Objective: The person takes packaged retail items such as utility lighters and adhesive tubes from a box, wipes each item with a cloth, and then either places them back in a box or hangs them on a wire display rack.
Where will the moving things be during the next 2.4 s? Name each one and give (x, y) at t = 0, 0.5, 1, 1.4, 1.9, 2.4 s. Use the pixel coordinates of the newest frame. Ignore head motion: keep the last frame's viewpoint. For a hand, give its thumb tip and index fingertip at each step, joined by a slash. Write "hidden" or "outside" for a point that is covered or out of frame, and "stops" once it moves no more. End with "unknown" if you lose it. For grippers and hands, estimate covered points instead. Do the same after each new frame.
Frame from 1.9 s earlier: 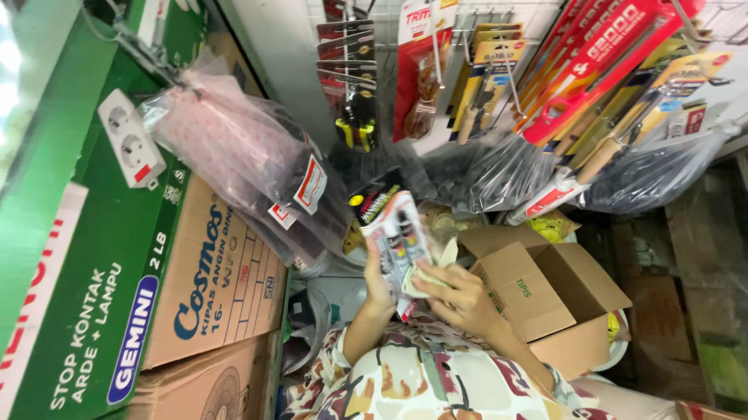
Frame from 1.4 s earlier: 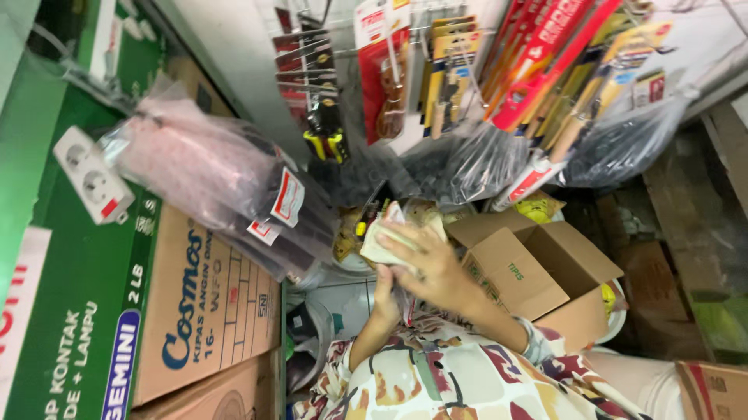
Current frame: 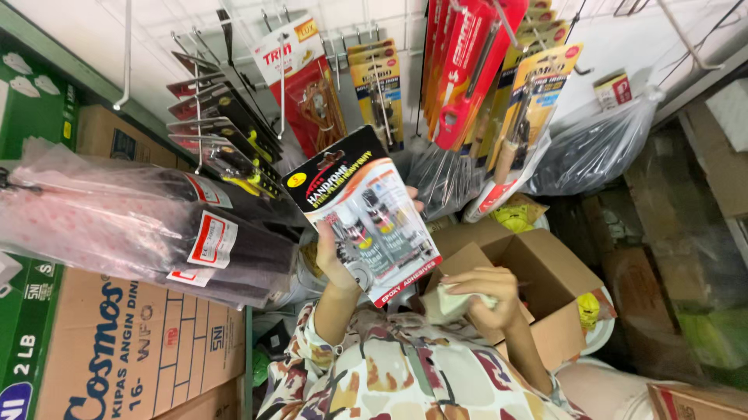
epoxy adhesive blister pack: (363, 217) (545, 167) (605, 15) (572, 18) (661, 10) outside
pale yellow cloth: (450, 302) (490, 246) (584, 127) (571, 126) (609, 116) (555, 103)
left hand: (320, 229)/(383, 184) (504, 209)/(524, 174) (517, 153)/(536, 131) (496, 154)/(514, 138) (515, 104)/(509, 40) (495, 69)/(482, 28)
right hand: (471, 291)/(456, 279) (541, 199)/(541, 203) (641, 30)/(637, 38) (604, 25)/(606, 27) (711, 5)/(702, 9) outside/(586, 6)

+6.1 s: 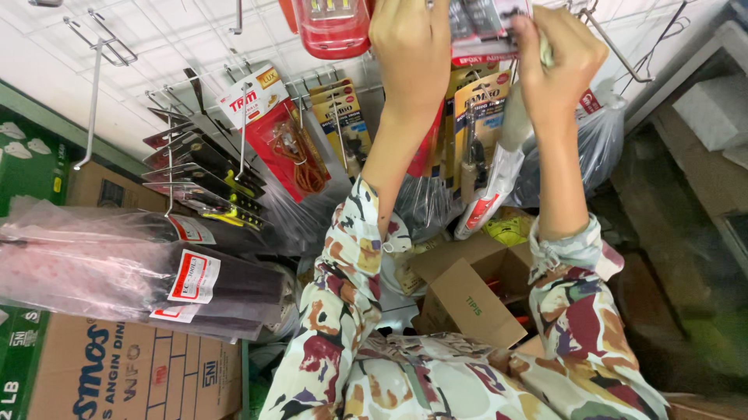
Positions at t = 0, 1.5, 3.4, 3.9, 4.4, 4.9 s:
epoxy adhesive blister pack: (483, 18) (470, 253) (638, 239) (622, 236) (616, 235) (604, 235)
pale yellow cloth: (520, 111) (519, 292) (555, 315) (551, 313) (549, 313) (543, 313)
left hand: outside (439, 278)/(481, 223) unknown
right hand: (525, 27)/(529, 20) (508, 270)/(507, 264) (620, 277)/(613, 271) (613, 272)/(604, 264) (611, 273)/(601, 261) (603, 273)/(593, 264)

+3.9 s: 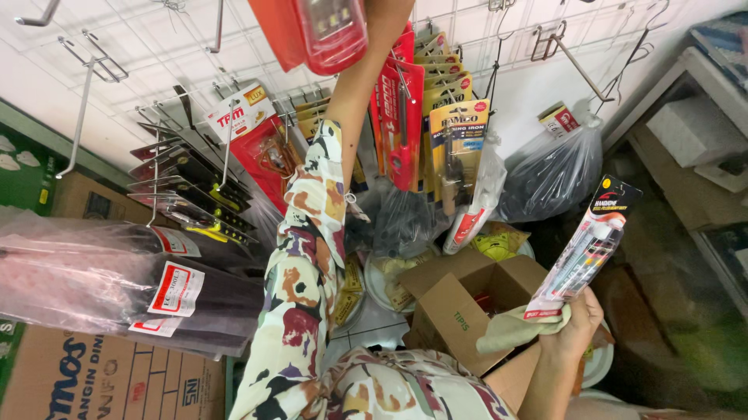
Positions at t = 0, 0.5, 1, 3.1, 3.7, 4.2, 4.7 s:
epoxy adhesive blister pack: (584, 251) (579, 250) (569, 250) (549, 234) (656, 174) (658, 87) (658, 92)
pale yellow cloth: (518, 328) (516, 328) (511, 328) (502, 316) (556, 267) (603, 172) (621, 179)
left hand: (388, 19)/outside (383, 18)/outside (379, 20)/outside (382, 8)/outside (353, 119)/(355, 98) (342, 232)/(348, 216) (339, 243)/(347, 229)
right hand: (577, 287)/(568, 279) (575, 287)/(566, 276) (569, 288)/(560, 279) (556, 270)/(547, 264) (643, 232)/(633, 229) (686, 92)/(673, 106) (688, 96)/(676, 107)

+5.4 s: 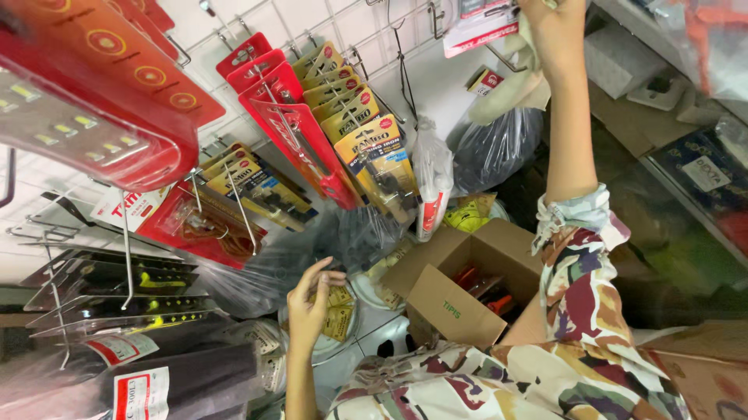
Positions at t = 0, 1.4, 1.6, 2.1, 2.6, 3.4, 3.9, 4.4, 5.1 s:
epoxy adhesive blister pack: (482, 12) outside outside hidden hidden hidden hidden hidden hidden
pale yellow cloth: (514, 87) (519, 54) (621, 66) (433, 312) outside outside outside outside outside
left hand: (328, 275)/(333, 260) (456, 47)/(412, 25) (510, 123)/(480, 80) (392, 322)/(403, 308) outside outside outside outside outside
right hand: outside outside (660, 37)/(656, 33) (483, 306)/(474, 297) outside outside outside outside outside

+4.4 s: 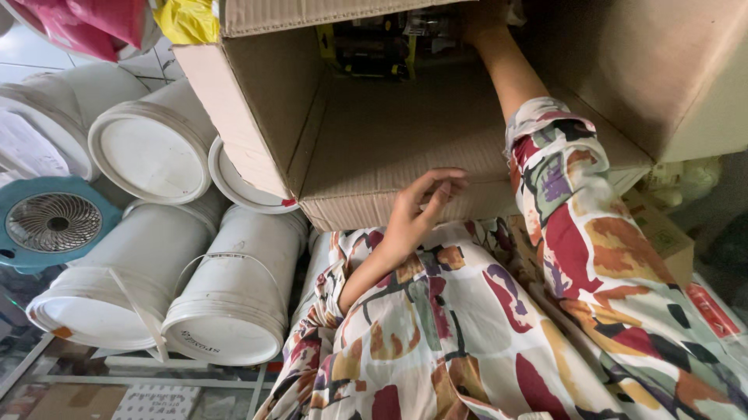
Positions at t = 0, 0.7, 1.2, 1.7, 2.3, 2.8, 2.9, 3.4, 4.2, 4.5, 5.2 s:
epoxy adhesive blister pack: (435, 23) (418, 52) outside outside outside outside outside outside outside outside outside
pale yellow cloth: (512, 12) (464, 71) (655, 233) outside outside outside outside outside outside outside outside
left hand: (446, 188)/(461, 176) (439, 187)/(395, 139) (551, 176)/(541, 180) (684, 249)/(682, 237) outside outside outside outside outside outside outside
right hand: (453, 17)/(460, 6) (441, 50)/(454, 46) (733, 199)/(698, 182) outside outside outside outside outside outside outside outside

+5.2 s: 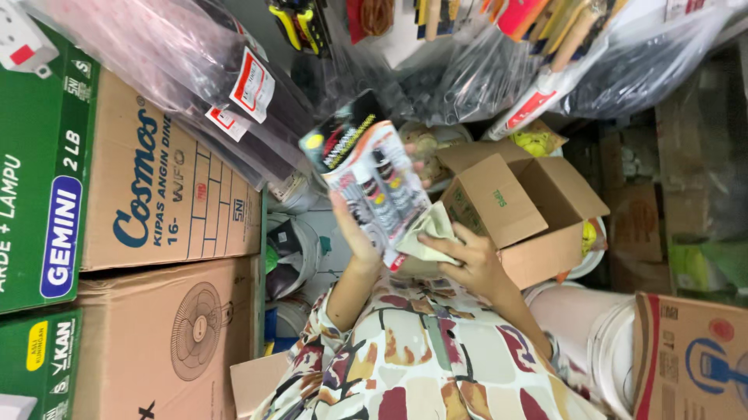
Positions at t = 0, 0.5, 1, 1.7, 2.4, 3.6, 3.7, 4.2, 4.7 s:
epoxy adhesive blister pack: (372, 181) (425, 142) (349, 91) (452, 22) outside outside outside outside outside
pale yellow cloth: (428, 236) (474, 178) (447, 139) (482, 129) (622, 111) outside outside outside outside
left hand: (330, 188)/(386, 142) (380, 138)/(443, 106) (302, 78)/(374, 58) (410, 6)/(489, 21) (681, 20)/outside outside outside outside outside
right hand: (443, 263)/(425, 237) (477, 208)/(469, 180) (457, 162)/(448, 141) (502, 136)/(484, 120) (715, 70)/(692, 60) outside outside outside outside

